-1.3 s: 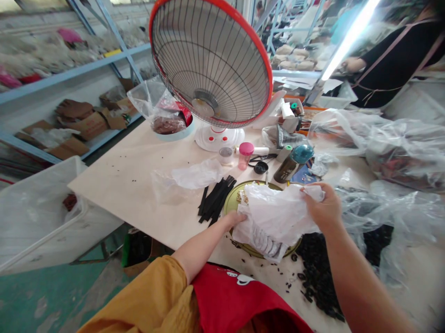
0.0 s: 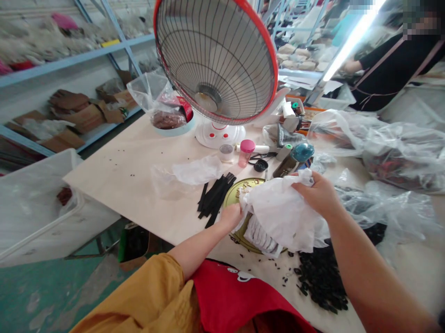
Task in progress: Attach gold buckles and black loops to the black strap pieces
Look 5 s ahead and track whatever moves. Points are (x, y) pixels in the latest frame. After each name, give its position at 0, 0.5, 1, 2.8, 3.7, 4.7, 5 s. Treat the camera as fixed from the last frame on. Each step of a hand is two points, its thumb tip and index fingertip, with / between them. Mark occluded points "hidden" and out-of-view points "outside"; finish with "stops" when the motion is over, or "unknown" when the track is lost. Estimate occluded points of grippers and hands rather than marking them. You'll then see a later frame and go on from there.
large white tissue sheet: (284, 213) (286, 212) (276, 217) (304, 211) (293, 222) (297, 232) (287, 223)
left hand: (244, 213)/(241, 213) (237, 214)/(234, 213) (240, 207)/(238, 206) (247, 235)/(244, 226) (231, 220)/(229, 222) (278, 183)/(271, 192) (284, 194)/(281, 174)
right hand: (290, 185)/(290, 179) (294, 188)/(294, 183) (288, 197)/(289, 194) (321, 183)/(325, 178) (321, 212)/(321, 208) (286, 200)/(280, 178) (283, 192)/(282, 190)

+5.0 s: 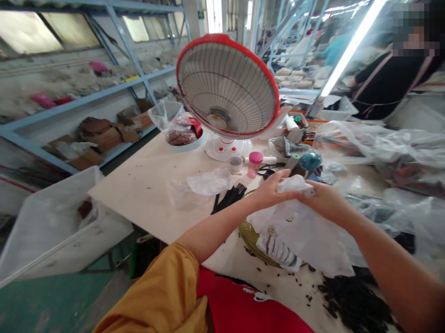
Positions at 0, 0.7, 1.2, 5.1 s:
large white tissue sheet: (302, 227) (271, 185) (255, 172) (175, 198)
left hand: (296, 198)/(291, 180) (280, 186)/(280, 173) (258, 196)/(251, 170) (172, 210)/(177, 203)
right hand: (295, 197)/(294, 195) (274, 197)/(288, 173) (248, 183)/(248, 179) (170, 182)/(172, 184)

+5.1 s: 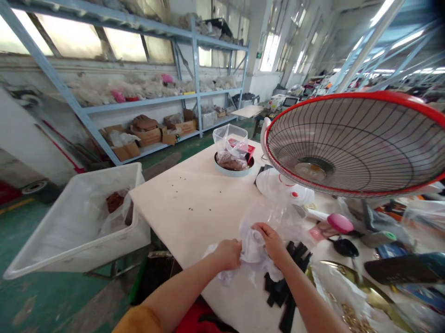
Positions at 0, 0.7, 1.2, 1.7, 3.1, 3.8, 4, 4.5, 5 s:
large white tissue sheet: (250, 250) (238, 249) (250, 237) hidden hidden hidden hidden hidden hidden
small white tissue sheet: (341, 287) (341, 287) (341, 287) (341, 287) (416, 318) outside outside outside outside
small clear plastic bag: (278, 220) (278, 220) (249, 233) hidden (270, 248) stops
right hand: (253, 228)/(251, 229) (248, 249)/(246, 256) (249, 249)/(249, 253) (306, 281)/(303, 275) outside outside outside outside outside/(442, 319)

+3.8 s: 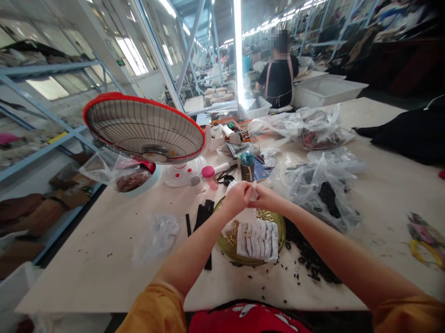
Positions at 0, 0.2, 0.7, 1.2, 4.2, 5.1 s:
tissue-wrapped pack of gold buckles: (258, 240) (258, 240) (258, 240) hidden (257, 237) (268, 250)
small white tissue sheet: (246, 207) (246, 215) (272, 204) (256, 230) hidden hidden
left hand: (252, 190)/(253, 193) (245, 189)/(247, 188) (226, 222)/(226, 223) (235, 197)/(236, 196) (162, 266)/(175, 266) (259, 247)/(269, 242)
right hand: (249, 202)/(246, 192) (251, 195)/(252, 195) (275, 192)/(270, 185) (242, 204)/(238, 197) (262, 240)/(259, 236) unknown

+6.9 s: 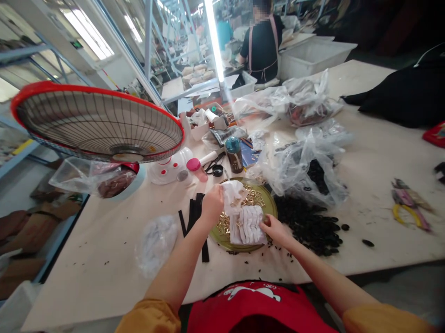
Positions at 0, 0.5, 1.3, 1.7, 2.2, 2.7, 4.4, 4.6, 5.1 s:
white tissue wrapping sheet: (233, 194) (239, 204) (233, 201) (233, 199) (237, 198) (230, 197) (221, 203) (222, 207) (223, 206)
left hand: (220, 187)/(221, 192) (230, 201)/(235, 191) (244, 216)/(243, 221) (241, 218)/(242, 218) (224, 191)/(228, 193) (240, 210)/(244, 207) (230, 220)/(238, 217) (242, 216)/(245, 218) (242, 213)/(243, 217)
right hand: (262, 223)/(264, 216) (258, 227)/(256, 222) (252, 227)/(246, 212) (249, 221)/(243, 208) (254, 224)/(256, 214) (267, 224)/(264, 216) (259, 229)/(256, 223) (264, 229)/(256, 214) (260, 222)/(252, 208)

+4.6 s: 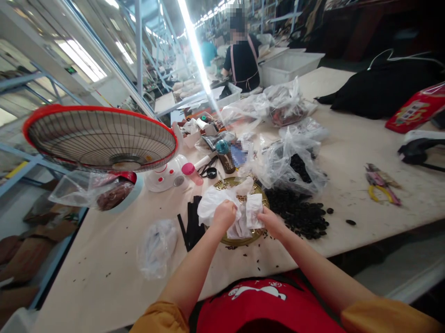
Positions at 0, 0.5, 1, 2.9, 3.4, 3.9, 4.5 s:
tissue-wrapped pack of gold buckles: (248, 216) (242, 217) hidden (240, 225) (238, 224) (244, 222) (245, 213)
white tissue wrapping sheet: (217, 203) (218, 202) (223, 181) (224, 195) (200, 188) (195, 222) (221, 235)
left hand: (235, 210)/(238, 212) (235, 206)/(236, 210) (204, 174)/(209, 176) (222, 188)/(224, 191) (180, 192)/(186, 181) (194, 212)/(191, 215) (233, 212)/(233, 214)

